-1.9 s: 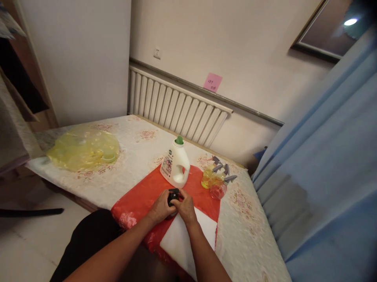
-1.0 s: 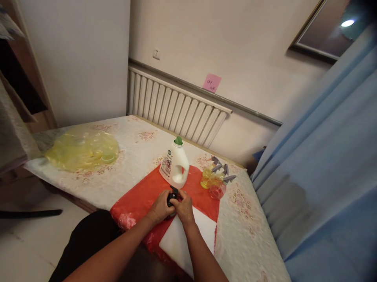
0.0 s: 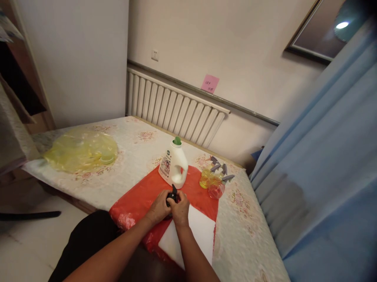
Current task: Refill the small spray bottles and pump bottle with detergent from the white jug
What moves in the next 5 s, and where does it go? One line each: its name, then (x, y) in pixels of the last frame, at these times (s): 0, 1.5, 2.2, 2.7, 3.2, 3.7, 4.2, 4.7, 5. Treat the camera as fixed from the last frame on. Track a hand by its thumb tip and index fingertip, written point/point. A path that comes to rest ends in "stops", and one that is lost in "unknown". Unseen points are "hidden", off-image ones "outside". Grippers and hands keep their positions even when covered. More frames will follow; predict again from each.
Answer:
dark green bottle: (171, 200) (171, 204) (194, 190) (207, 188) (205, 191) stops
black pump head with tube: (174, 190) (174, 189) (199, 173) (212, 174) (212, 178) stops
left hand: (172, 203)/(174, 196) (174, 196)/(169, 196) (197, 180)/(193, 178) (210, 181)/(208, 178) (198, 184)/(198, 182) (120, 200)/(115, 202) (117, 202)/(113, 206) (131, 197)/(130, 200) (130, 197)/(130, 200)
right hand: (171, 198)/(172, 194) (198, 224)/(193, 223) stops

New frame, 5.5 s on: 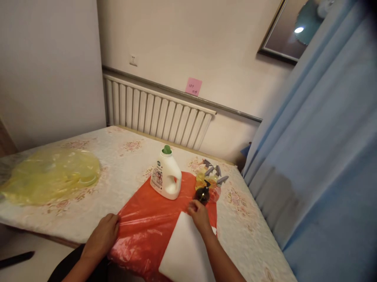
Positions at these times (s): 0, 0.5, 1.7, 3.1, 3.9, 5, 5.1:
white detergent jug with green spout: (166, 175) hidden (155, 194) (153, 204) stops
left hand: (120, 221)/(122, 224) (119, 221)/(121, 224) (118, 222)/(122, 224) (129, 229)/(131, 226) (176, 240)/(179, 213) stops

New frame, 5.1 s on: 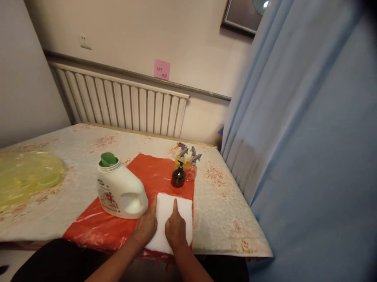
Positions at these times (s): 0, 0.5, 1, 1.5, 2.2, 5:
right hand: (172, 221)/(177, 200) (173, 221)/(177, 200) (172, 221)/(177, 201) (172, 221)/(176, 201) (173, 221)/(176, 201) (173, 178)/(184, 173)

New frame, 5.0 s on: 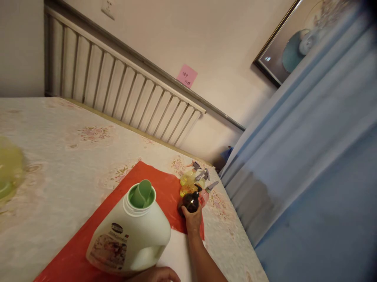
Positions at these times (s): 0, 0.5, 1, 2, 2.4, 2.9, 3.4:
dark green bottle: (190, 204) (197, 214) (202, 270) outside outside outside outside
black pump head with tube: (199, 190) (210, 193) (217, 231) outside outside outside outside
right hand: (184, 205)/(196, 198) (194, 214)/(201, 204) outside/(204, 239) outside outside outside outside

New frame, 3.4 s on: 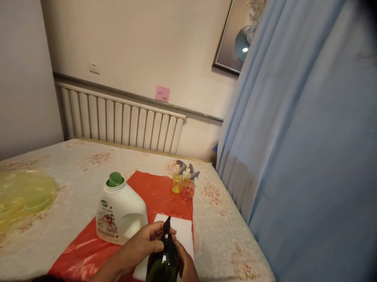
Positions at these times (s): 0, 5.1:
dark green bottle: (163, 262) (164, 272)
black pump head with tube: (167, 229) (147, 209)
left hand: (166, 249)/(173, 233) (149, 212)/(150, 201)

